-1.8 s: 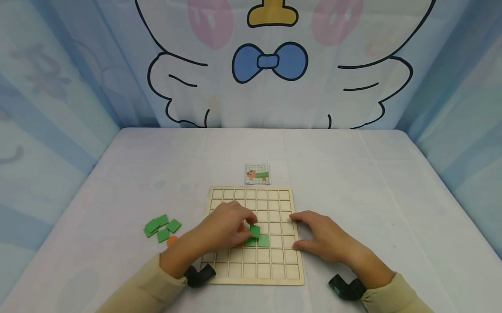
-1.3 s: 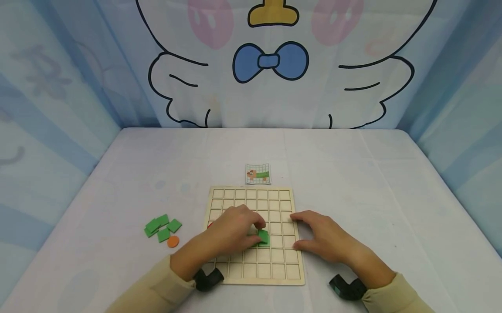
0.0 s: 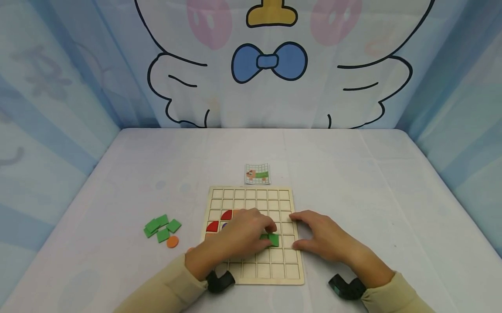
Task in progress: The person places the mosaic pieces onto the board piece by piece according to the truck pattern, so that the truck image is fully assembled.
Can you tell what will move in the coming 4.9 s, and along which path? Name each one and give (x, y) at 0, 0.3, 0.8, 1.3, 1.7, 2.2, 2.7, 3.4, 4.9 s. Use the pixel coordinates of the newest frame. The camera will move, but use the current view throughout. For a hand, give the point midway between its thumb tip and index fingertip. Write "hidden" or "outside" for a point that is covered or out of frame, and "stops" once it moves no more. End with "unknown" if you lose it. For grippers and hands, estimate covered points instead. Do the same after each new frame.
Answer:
left hand: (275, 237) (276, 238) (277, 239) (277, 239) (278, 239) (277, 240) (278, 241) (281, 240) (238, 217)

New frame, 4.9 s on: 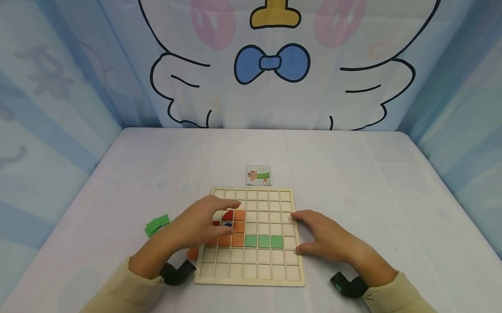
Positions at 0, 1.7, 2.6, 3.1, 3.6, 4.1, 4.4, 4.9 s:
green square tile: (154, 225) (154, 225) (153, 221) (156, 215) (172, 213) (203, 217) (223, 222) (243, 226)
left hand: (239, 218) (160, 220) (158, 219) (159, 214) (177, 213) (206, 217) (224, 220) (243, 224)

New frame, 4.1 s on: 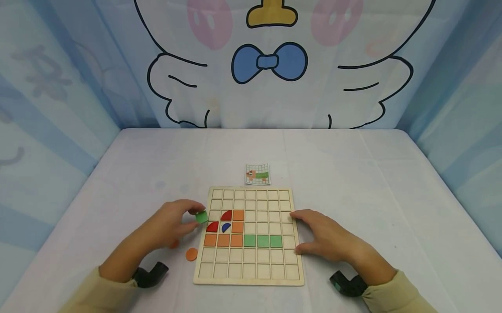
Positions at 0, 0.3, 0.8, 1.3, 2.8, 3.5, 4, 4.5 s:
green square tile: (202, 217) (222, 222) (242, 226) (253, 229) (279, 239) (286, 240) stops
left hand: (205, 217) (223, 220) (242, 223) (254, 227) (281, 237) (287, 238) stops

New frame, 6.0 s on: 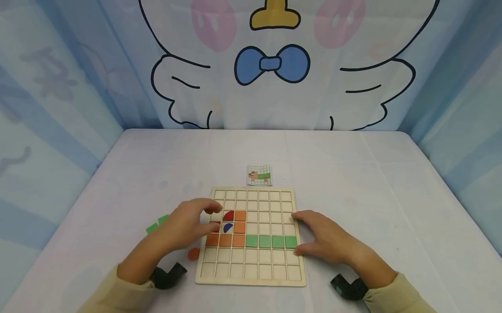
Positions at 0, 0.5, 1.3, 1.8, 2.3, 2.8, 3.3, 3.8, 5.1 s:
left hand: (223, 217) (200, 208) (170, 207) (169, 207) (165, 210) (165, 218) stops

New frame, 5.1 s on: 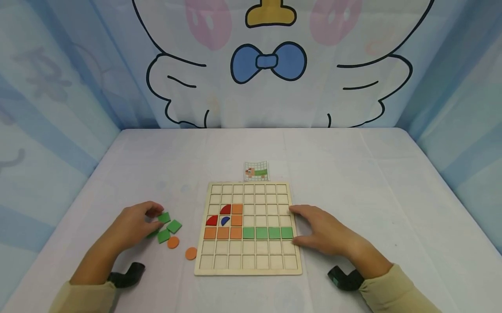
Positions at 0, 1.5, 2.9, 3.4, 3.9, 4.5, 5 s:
green square tile: (164, 217) (227, 209) (268, 221) (277, 221) (280, 221) (284, 220) (285, 221)
left hand: (166, 217) (229, 209) (272, 217) (280, 218) (283, 217) stops

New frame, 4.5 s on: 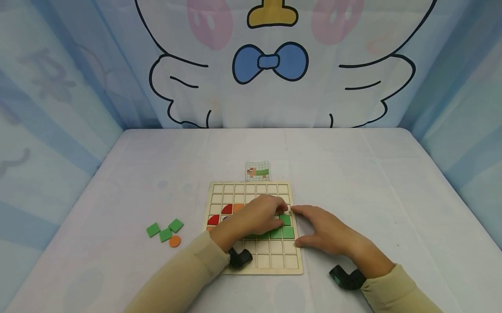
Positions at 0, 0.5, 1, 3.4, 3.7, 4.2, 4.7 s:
left hand: (287, 216) (285, 218) (285, 220) (180, 217) (179, 220) stops

